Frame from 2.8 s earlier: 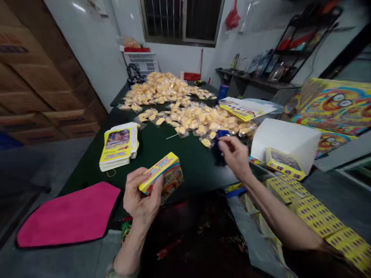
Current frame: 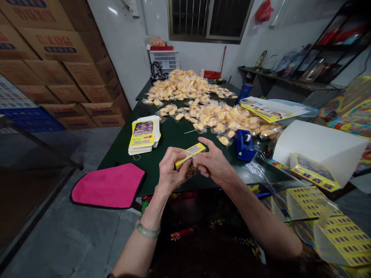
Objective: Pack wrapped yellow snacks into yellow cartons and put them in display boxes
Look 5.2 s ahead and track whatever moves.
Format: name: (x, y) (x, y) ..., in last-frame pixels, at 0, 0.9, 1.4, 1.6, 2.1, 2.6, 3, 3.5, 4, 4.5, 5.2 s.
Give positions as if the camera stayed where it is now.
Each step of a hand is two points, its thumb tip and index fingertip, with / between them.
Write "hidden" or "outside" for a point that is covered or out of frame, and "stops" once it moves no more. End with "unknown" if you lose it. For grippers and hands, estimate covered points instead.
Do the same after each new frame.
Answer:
yellow printed carton: (190, 158) (191, 163) (328, 135) (340, 145) (325, 162) hidden hidden hidden (301, 173) stops
yellow printed carton: (144, 132) (144, 132) (144, 132) (144, 132) (144, 132) (144, 132) (142, 134) (158, 142) (182, 149) (181, 160) (176, 165)
left hand: (190, 160)/(187, 159) (190, 156)/(190, 150) (214, 156)/(209, 137) (207, 158)/(207, 149) (189, 162)/(190, 157) unknown
right hand: (192, 157)/(198, 139) (194, 177)/(196, 165) (331, 159)/(360, 145) (360, 156)/(365, 146) (291, 162)/(281, 153) (148, 123)/(146, 121) (139, 128)/(141, 118) (158, 157)/(167, 153) (195, 142)/(193, 134) (193, 156)/(194, 143) (189, 154)/(185, 150)

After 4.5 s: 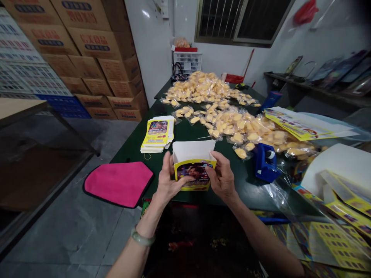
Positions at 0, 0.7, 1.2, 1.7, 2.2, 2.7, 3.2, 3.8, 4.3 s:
yellow printed carton: (194, 168) (189, 175) (188, 178) (189, 182) (188, 180) (190, 174) (192, 167) stops
left hand: (193, 176)/(173, 150) (175, 165)/(172, 157) (171, 171)/(175, 170) (176, 171)/(180, 172) (175, 171)/(180, 171) (190, 176)/(188, 166) (191, 169)/(188, 163) stops
right hand: (207, 167)/(211, 153) (205, 166)/(201, 161) (206, 171)/(202, 168) (206, 175)/(200, 173) (206, 175)/(202, 175) (203, 174)/(202, 171) (280, 164)/(279, 163) (275, 161)/(280, 167) unknown

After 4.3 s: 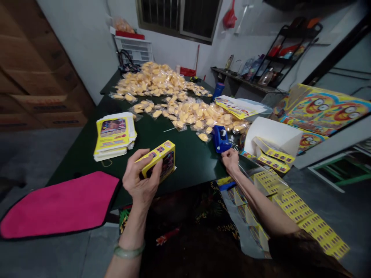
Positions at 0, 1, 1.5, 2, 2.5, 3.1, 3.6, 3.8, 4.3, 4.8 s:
yellow printed carton: (159, 161) (160, 161) (162, 161) (165, 171) (162, 157) (152, 162) (153, 162) (161, 159) (164, 160) (168, 165)
handful of wrapped yellow snacks: hidden hidden hidden hidden hidden (169, 124) (182, 126) (190, 125) (194, 135) (185, 139)
left hand: (160, 162)/(154, 158) (161, 161)/(155, 160) (158, 164)/(164, 151) (147, 150)/(147, 155) (171, 168)/(154, 144) (161, 169)/(136, 148) (162, 170)/(140, 147) (167, 170)/(152, 144) (169, 172)/(162, 146) (177, 175)/(171, 146)

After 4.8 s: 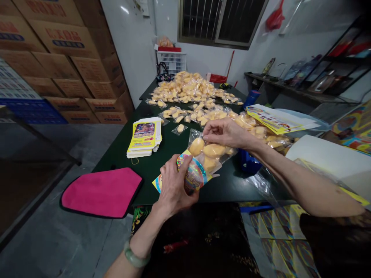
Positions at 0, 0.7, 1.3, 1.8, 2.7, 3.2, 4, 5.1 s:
yellow printed carton: (187, 175) (180, 174) (181, 167) (168, 160) (178, 163) (171, 172) (168, 175) (168, 182)
handful of wrapped yellow snacks: (208, 152) (192, 153) (192, 159) (170, 156) hidden hidden hidden hidden
left hand: (194, 186)/(192, 156) (186, 183)/(179, 154) (188, 181)/(179, 156) (179, 172)/(150, 153) (188, 173)/(164, 157) (167, 169)/(148, 154) (156, 165)/(145, 155) (160, 168)/(162, 165)
right hand: (204, 141)/(205, 140) (196, 149)/(192, 145) (197, 154)/(190, 153) (204, 140)/(198, 134) (191, 149)/(193, 152) (179, 165)/(177, 170) (183, 162)/(180, 156) (183, 166)/(180, 163)

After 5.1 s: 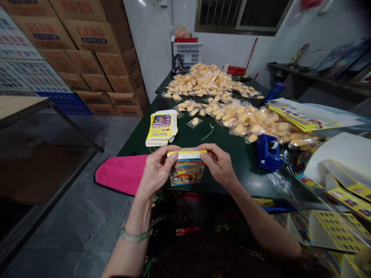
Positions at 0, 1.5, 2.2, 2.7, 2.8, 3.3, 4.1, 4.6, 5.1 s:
yellow printed carton: (187, 167) (186, 157) (193, 154) (201, 155) (200, 156) (201, 157) (199, 164) (197, 159) (195, 161)
left hand: (181, 153)/(181, 151) (182, 156)/(180, 155) (193, 160)/(187, 153) (194, 157)/(190, 150) (194, 157)/(190, 150) (195, 157)/(190, 150) (197, 157)/(190, 154) (197, 157)/(190, 153) (196, 160)/(190, 156)
right hand: (201, 154)/(197, 151) (204, 160)/(204, 152) (204, 159)/(201, 154) (278, 151)/(281, 156) (274, 151)/(280, 156) (274, 156)/(278, 162) (262, 169)/(260, 173) (204, 158)/(220, 136) (197, 153)/(210, 142)

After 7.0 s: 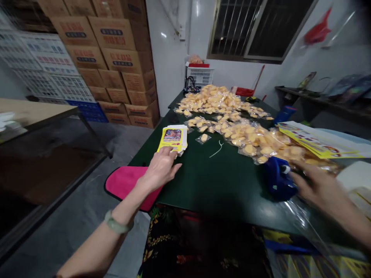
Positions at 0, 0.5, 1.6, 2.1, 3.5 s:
yellow printed carton: (173, 138) (171, 140) (224, 169) (219, 167) (216, 176)
left hand: (180, 164)/(179, 153) (174, 178)/(177, 154) (223, 181)/(219, 174) (214, 176)/(206, 162) (206, 166)/(202, 156)
right hand: (269, 169)/(264, 161) (170, 130)/(173, 126) (228, 174)/(234, 178) (224, 173)/(237, 156) (231, 172)/(229, 158)

